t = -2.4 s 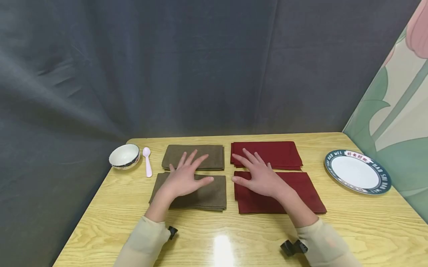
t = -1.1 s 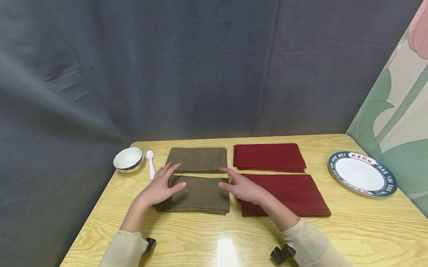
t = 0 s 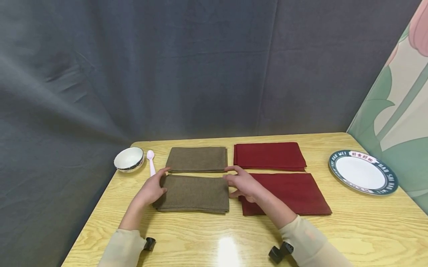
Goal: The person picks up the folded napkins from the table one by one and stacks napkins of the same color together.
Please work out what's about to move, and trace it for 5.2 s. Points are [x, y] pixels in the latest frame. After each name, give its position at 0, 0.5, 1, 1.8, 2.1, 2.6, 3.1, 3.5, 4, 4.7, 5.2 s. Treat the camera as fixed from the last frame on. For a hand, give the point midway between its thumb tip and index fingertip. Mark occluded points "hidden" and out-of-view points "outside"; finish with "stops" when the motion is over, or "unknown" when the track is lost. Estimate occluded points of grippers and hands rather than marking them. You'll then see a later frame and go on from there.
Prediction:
folded olive-brown napkin: [193, 194] [193, 194] [192, 195] [191, 196] [191, 195] [192, 192] [193, 184] [195, 178] [197, 171] [196, 164] [195, 162]
left hand: [172, 179] [171, 182] [171, 183] [173, 178] [173, 176] [172, 174] [172, 169] [173, 163] [175, 157] [176, 149] [175, 149]
right hand: [229, 173] [231, 174] [230, 178] [227, 182] [227, 181] [229, 177] [229, 169] [230, 163] [232, 157] [231, 150] [228, 149]

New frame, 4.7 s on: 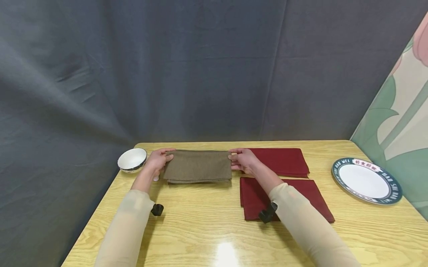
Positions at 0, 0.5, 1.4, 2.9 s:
left hand: [179, 152] [178, 151] [177, 147] [171, 145]
right hand: [233, 154] [231, 153] [229, 149] [247, 145]

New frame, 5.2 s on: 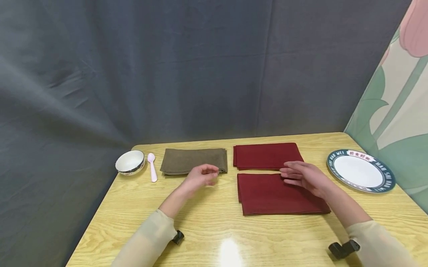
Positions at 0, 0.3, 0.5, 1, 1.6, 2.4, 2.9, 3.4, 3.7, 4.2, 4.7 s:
folded dark red napkin: [282, 194] [282, 194] [282, 194] [282, 194] [282, 194] [280, 194] [279, 194] [279, 194] [278, 193] [277, 189] [273, 182]
left hand: [223, 173] [228, 177] [231, 179] [238, 182] [243, 180] [245, 178] [246, 178] [246, 177] [246, 176] [244, 173] [241, 168]
right hand: [290, 164] [302, 165] [313, 166] [323, 172] [318, 178] [313, 181] [310, 182] [308, 183] [309, 182] [308, 177] [306, 170]

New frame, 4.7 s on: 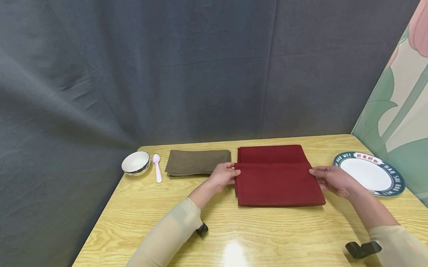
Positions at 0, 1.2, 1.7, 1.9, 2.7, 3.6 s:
folded dark red napkin: [278, 184] [272, 172] [271, 167] [270, 165] stops
left hand: [246, 169] [240, 157] [241, 153] [240, 152] [240, 149] [237, 148]
right hand: [311, 172] [304, 160] [303, 156] [302, 154] [301, 149] [311, 147]

